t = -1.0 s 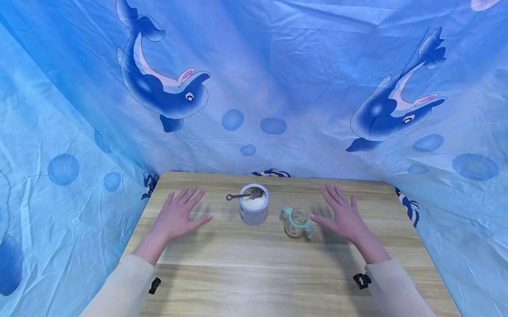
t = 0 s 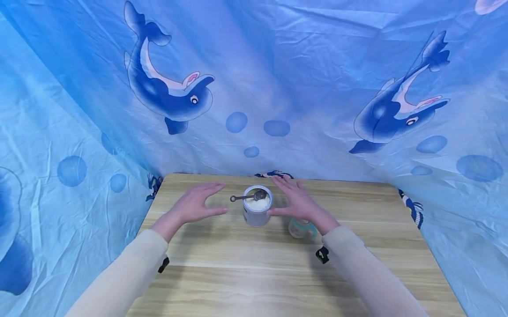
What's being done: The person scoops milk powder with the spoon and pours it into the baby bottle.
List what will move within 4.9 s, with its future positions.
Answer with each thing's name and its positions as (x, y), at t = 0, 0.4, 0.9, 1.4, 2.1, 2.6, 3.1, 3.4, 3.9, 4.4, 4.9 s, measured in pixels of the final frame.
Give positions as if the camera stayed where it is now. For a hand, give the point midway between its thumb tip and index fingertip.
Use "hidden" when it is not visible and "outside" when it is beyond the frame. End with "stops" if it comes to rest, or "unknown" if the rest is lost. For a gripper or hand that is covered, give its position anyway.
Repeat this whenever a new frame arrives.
left hand: (220, 198) (224, 198) (227, 198) (228, 199) stops

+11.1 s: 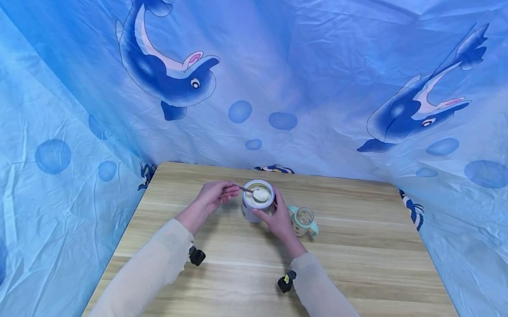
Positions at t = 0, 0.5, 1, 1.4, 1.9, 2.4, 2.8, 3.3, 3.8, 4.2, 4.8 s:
right hand: (258, 197) (258, 198) (258, 198) (259, 198) (258, 198) (258, 198) (259, 198) (260, 198) (261, 195) (264, 192) (275, 196)

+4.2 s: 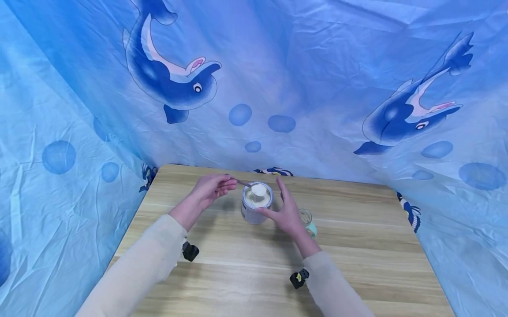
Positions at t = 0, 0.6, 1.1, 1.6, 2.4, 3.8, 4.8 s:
right hand: (263, 193) (274, 196) (276, 197) (278, 198) (276, 199) (276, 199) (286, 203)

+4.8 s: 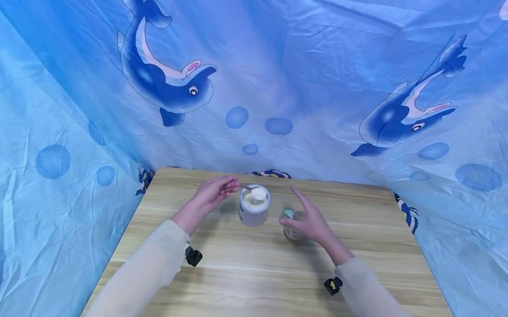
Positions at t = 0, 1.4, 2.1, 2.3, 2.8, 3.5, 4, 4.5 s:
small metal spoon: (248, 188) (282, 194) (291, 203) (292, 204) (294, 207) stops
left hand: (229, 178) (264, 181) (275, 189) (276, 191) (279, 194) stops
right hand: (283, 205) (304, 222) (301, 226) (300, 226) (298, 224) stops

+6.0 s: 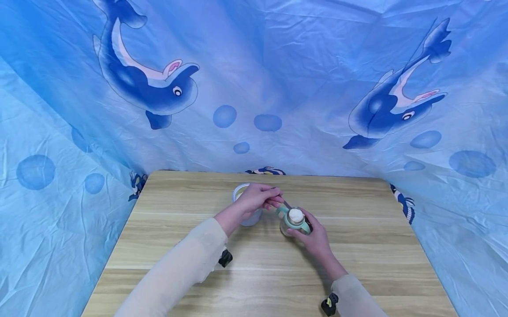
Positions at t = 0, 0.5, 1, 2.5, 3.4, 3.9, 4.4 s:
left hand: (278, 194) (281, 196) (282, 198) (280, 203) stops

